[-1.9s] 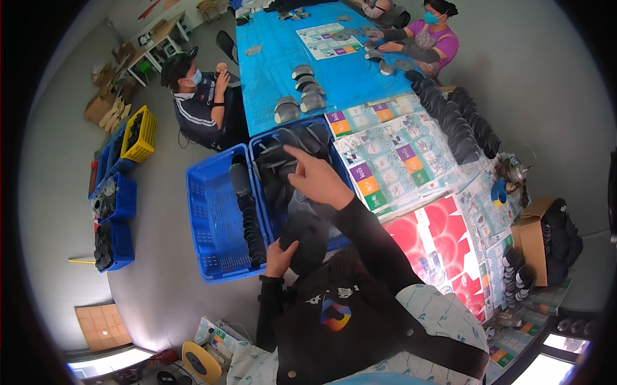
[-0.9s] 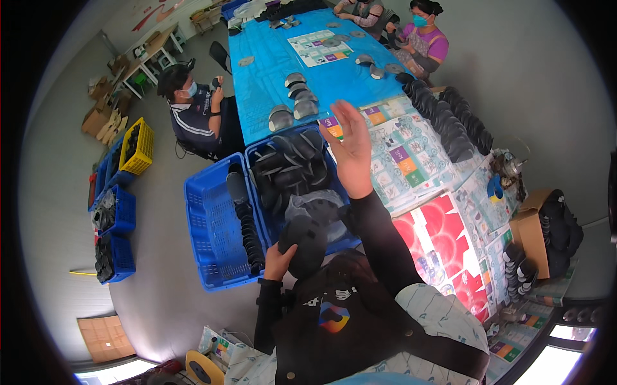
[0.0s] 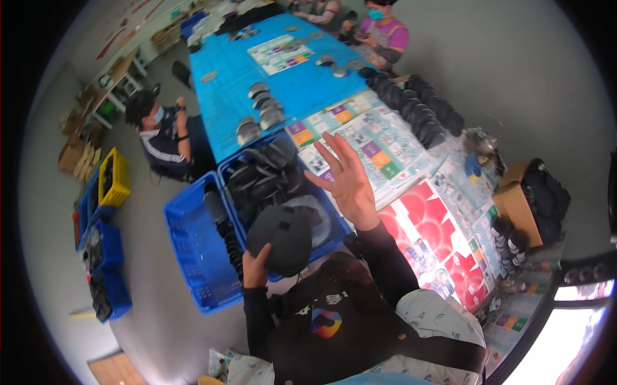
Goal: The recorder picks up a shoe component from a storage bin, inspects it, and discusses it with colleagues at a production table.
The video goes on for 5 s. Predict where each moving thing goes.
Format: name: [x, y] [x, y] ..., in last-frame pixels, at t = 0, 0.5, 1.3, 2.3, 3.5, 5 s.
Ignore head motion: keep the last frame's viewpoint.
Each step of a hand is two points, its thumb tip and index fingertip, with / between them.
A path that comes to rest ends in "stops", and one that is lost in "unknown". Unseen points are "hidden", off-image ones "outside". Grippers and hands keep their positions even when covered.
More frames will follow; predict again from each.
left hand: [268, 243]/[267, 235] [268, 244]/[268, 235] [271, 244]/[272, 235] [272, 247]/[272, 236] [275, 248]/[277, 239] [277, 248]/[279, 240]
right hand: [365, 185]/[339, 132] [425, 185]/[407, 122] [344, 157]/[346, 153] [336, 160]/[338, 156] [318, 161]/[328, 109] [337, 181]/[360, 128]

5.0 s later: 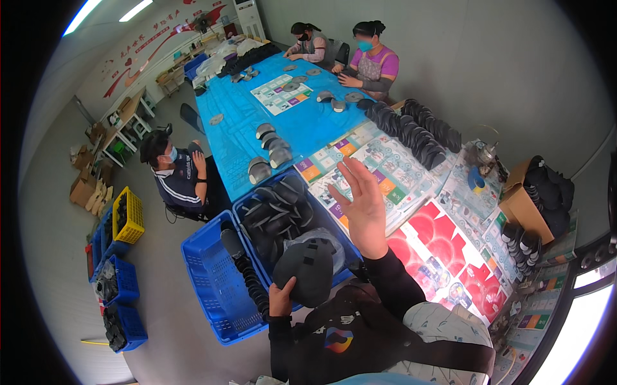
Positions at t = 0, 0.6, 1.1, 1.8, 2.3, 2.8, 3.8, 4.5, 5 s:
right hand: [342, 208]/[356, 159] [333, 204]/[350, 144] [308, 192]/[320, 127] [276, 208]/[259, 157] [320, 187]/[341, 146] [317, 195]/[317, 156] [310, 206]/[310, 150] [290, 234]/[274, 202] [314, 244]/[315, 231]

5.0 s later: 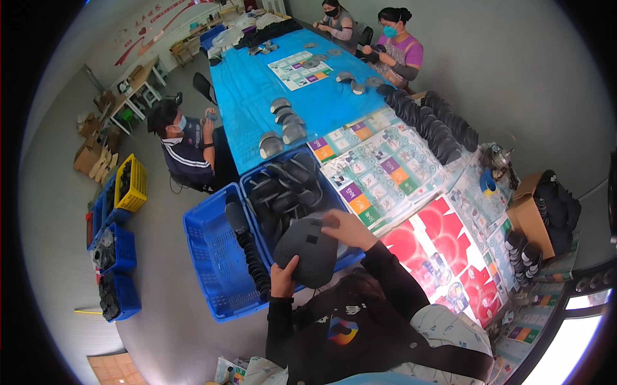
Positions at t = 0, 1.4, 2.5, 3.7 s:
right hand: [323, 228]/[325, 214] [294, 219]/[290, 185] [330, 190]/[334, 146] [339, 205]/[348, 171]

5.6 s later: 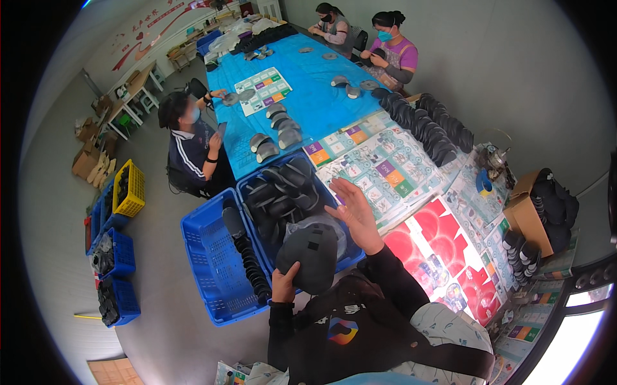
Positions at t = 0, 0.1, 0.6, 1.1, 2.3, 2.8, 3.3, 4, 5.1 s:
black fabric shoe component: [308, 258] [308, 258] [307, 257] hidden [310, 256] [295, 275] [289, 283] [293, 283] [279, 281]
colorful printed paper sheet: [263, 90] [263, 90] [263, 90] [263, 90] [263, 90] [329, 176] [367, 197] [380, 181] [380, 181]

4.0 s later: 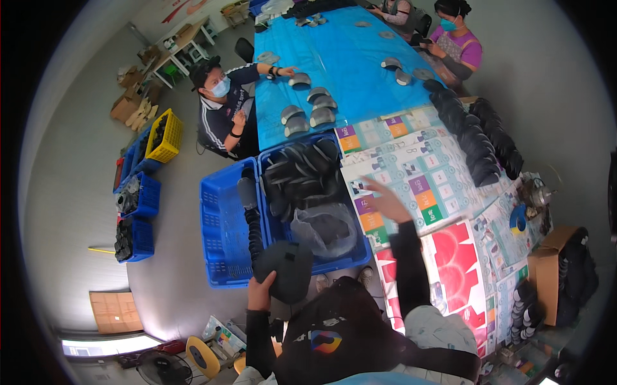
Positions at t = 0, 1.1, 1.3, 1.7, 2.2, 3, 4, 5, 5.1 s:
black fabric shoe component: [284, 270] [272, 265] [274, 266] [277, 264] [287, 257] [290, 256] [292, 258] stops
left hand: [278, 268]/[276, 259] [260, 269]/[259, 258] [262, 269]/[260, 258] [264, 268]/[264, 258] [272, 258]/[275, 248] [276, 257]/[279, 248] [278, 259]/[281, 249] stops
right hand: [382, 193]/[379, 175] [299, 171]/[290, 165] [281, 184]/[273, 182] [312, 170]/[311, 169] [347, 186]/[345, 188] [366, 181]/[367, 185] [350, 196]/[363, 167] [350, 201]/[361, 174] [349, 201]/[361, 174]

